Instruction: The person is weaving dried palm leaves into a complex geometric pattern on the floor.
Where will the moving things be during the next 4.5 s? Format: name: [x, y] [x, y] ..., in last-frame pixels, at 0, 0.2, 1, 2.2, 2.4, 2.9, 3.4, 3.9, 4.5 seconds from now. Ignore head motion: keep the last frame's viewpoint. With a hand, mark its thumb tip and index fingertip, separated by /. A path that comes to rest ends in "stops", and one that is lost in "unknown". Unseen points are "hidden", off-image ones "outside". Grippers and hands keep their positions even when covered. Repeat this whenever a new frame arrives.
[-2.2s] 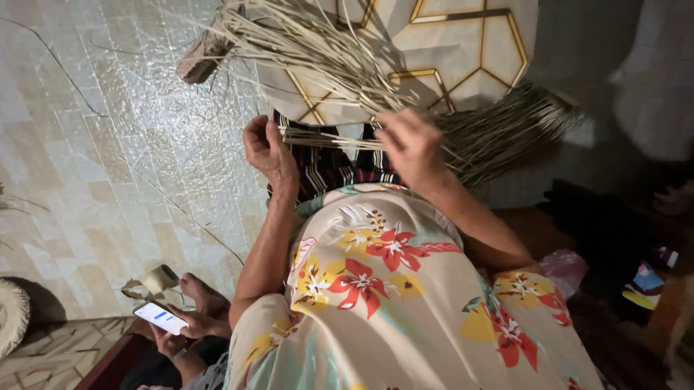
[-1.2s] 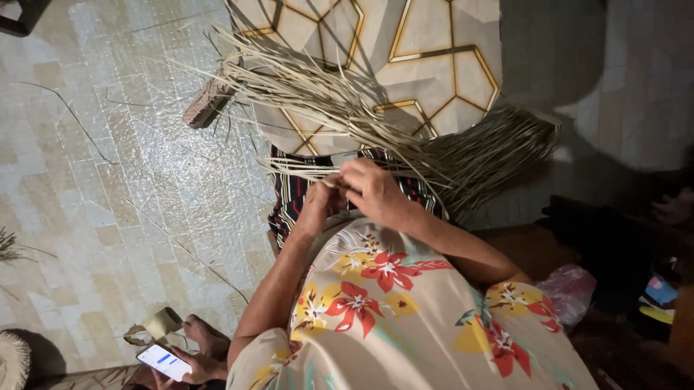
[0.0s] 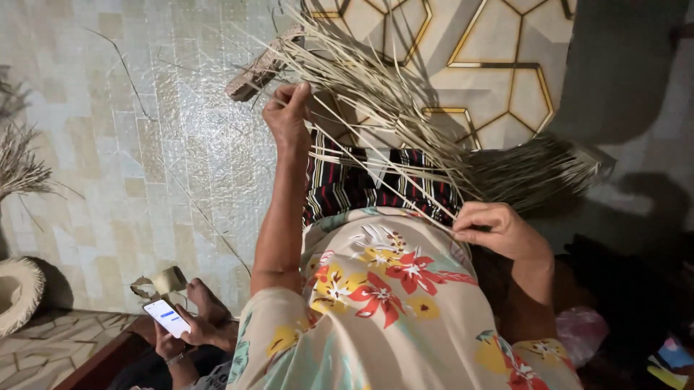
single dried palm strip: [382, 173] [382, 177] [413, 166] [404, 143] [396, 145] [409, 162] [438, 128] [391, 170] [396, 175]
left hand: [308, 84]/[305, 90] [304, 78]/[300, 89] [410, 170]/[413, 166] [252, 116]/[250, 103] [311, 127]/[315, 113] [408, 168]/[408, 167] [365, 181]/[362, 184] [382, 177]/[384, 183] [387, 173]/[390, 182]
right hand: [453, 235]/[449, 236] [460, 244]/[455, 241] [418, 163]/[429, 144] [446, 157]/[447, 158] [433, 161]/[432, 159] [416, 152]/[411, 156] [535, 69]/[526, 72] [397, 165]/[396, 162] [405, 179]/[405, 176]

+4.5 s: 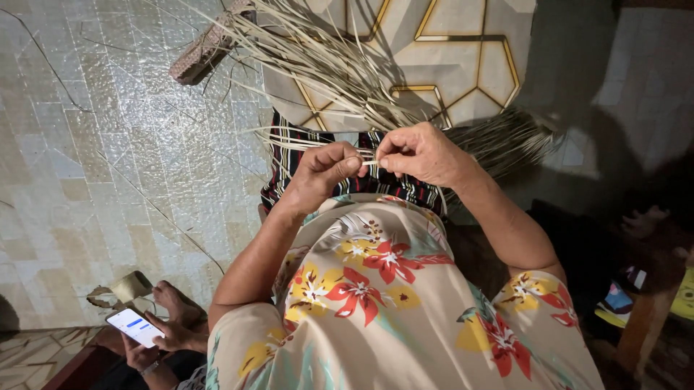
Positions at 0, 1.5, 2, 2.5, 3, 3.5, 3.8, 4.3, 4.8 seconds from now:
partly woven bunch of palm strips: [360, 95] [359, 91] [347, 77] [349, 81] [353, 81] [349, 83] [344, 77] stops
single dried palm strip: [370, 163] [364, 117] [327, 106] [329, 122] hidden hidden hidden hidden hidden
left hand: [360, 162]/[364, 171] [364, 118]/[359, 116] [355, 112]/[357, 118] [355, 105]/[358, 105] [356, 104]/[356, 106] [355, 105]/[357, 107] [357, 109]/[357, 111] [353, 102]/[352, 114] [357, 102]/[355, 108]
right hand: [379, 166]/[378, 162] [377, 122]/[398, 120] [349, 112]/[349, 109] [363, 116]/[366, 118] [373, 117]/[375, 115] [365, 115]/[362, 123] [365, 104]/[345, 112] [351, 94]/[363, 99] [348, 92]/[351, 94]

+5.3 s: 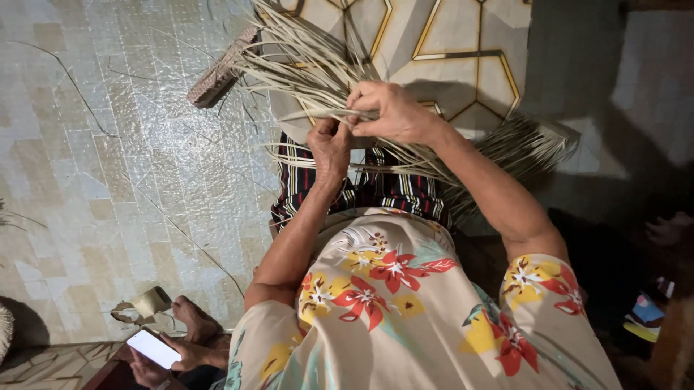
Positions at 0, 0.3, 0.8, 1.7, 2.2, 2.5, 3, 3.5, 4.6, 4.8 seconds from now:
partly woven bunch of palm strips: [342, 97] [348, 99] [346, 97] [336, 94] [328, 97] [335, 99] [343, 97] [342, 96] [325, 100] [329, 103]
right hand: [352, 137]/[354, 129] [366, 130]/[377, 123] [363, 126]/[368, 124] [341, 108]/[332, 102] [339, 115]/[347, 112] [347, 135]/[350, 125] [365, 128]/[377, 125] [364, 130]/[377, 128] [338, 110]/[340, 110] [337, 124]/[350, 119]

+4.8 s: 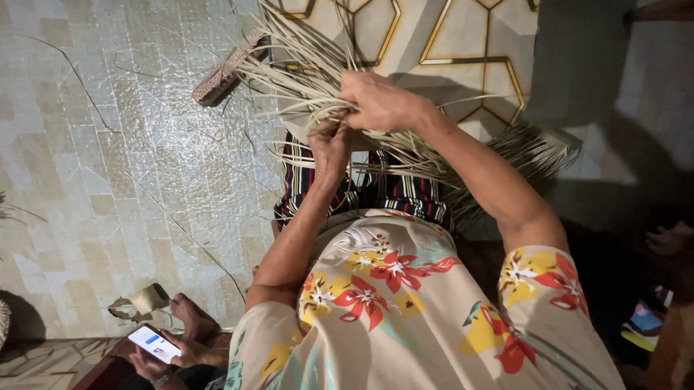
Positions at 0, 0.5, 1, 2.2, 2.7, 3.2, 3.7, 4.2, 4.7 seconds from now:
partly woven bunch of palm strips: [336, 102] [353, 96] [350, 102] [349, 94] [350, 95] [356, 104] [354, 103] [355, 110] [357, 110]
left hand: [350, 120]/[354, 117] [357, 114]/[361, 115] [364, 121]/[361, 115] [352, 115]/[356, 116] [353, 114]/[356, 123] [357, 119]/[359, 122] [363, 121]/[360, 115] [333, 103]/[333, 99] [285, 90]/[283, 85]
right hand: [343, 123]/[356, 119] [363, 121]/[384, 115] [363, 130]/[381, 125] [354, 96]/[367, 103] [362, 98]/[374, 104] [368, 135]/[372, 126] [373, 156]/[377, 132] [386, 155]/[399, 138] [394, 149]/[402, 145]

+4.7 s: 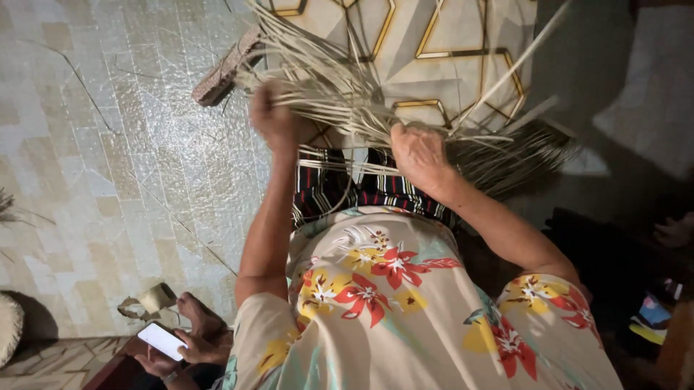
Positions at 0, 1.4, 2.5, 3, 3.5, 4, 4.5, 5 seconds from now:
partly woven bunch of palm strips: [352, 108] [358, 98] [377, 104] [383, 103] [391, 100] stops
single dried palm strip: hidden hidden hidden hidden [327, 158] [365, 176] [380, 186] [365, 152]
left hand: [279, 90]/[278, 85] [352, 117]/[348, 117] [407, 19]/[389, 0] [362, 105]/[348, 94] [276, 144]/[272, 141] [358, 193]/[356, 197] [371, 165]/[377, 169] [319, 93]/[314, 97]
right hand: [391, 147]/[399, 143] [370, 128]/[378, 131] [393, 128]/[398, 129] [402, 128]/[405, 111] [366, 171]/[367, 173] [369, 173]/[377, 179] [373, 212]/[380, 218] [406, 215]/[399, 215]

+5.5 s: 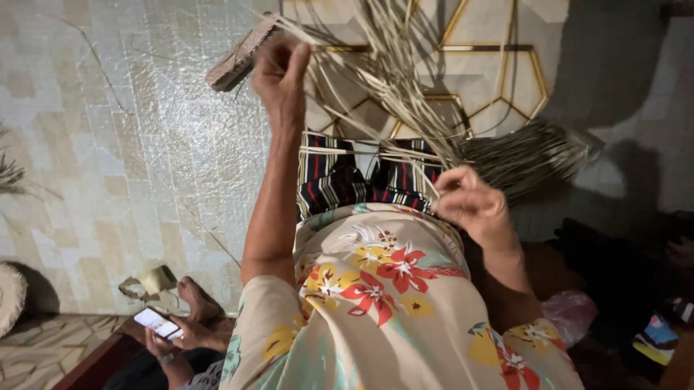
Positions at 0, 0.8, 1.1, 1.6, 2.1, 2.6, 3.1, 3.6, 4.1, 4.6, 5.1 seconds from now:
partly woven bunch of palm strips: [407, 100] [407, 100] [407, 100] [407, 100] [407, 100] [407, 100] [405, 81] [399, 79] [401, 79] [397, 86] [402, 88]
single dried palm strip: [369, 132] [405, 142] [401, 134] [442, 88] [399, 95] [383, 104] [378, 110] [335, 85] [331, 91] [326, 97] [329, 98]
left hand: [305, 50]/[287, 51] [398, 146]/[400, 150] [398, 136]/[394, 139] [344, 116]/[342, 122] [385, 88]/[387, 88] [377, 102]/[379, 101] [375, 108]/[377, 106] [374, 107]/[374, 105] [380, 108]/[383, 105] [378, 110]/[377, 108] [378, 109]/[378, 107]
right hand: [439, 211]/[440, 205] [408, 152]/[404, 143] [411, 137]/[405, 133] [555, 63]/[545, 61] [415, 110]/[414, 105] [391, 119]/[393, 113] [386, 121]/[383, 117] [396, 100]/[386, 81] [387, 102]/[384, 99] [382, 124]/[389, 118] [399, 125]/[408, 123]

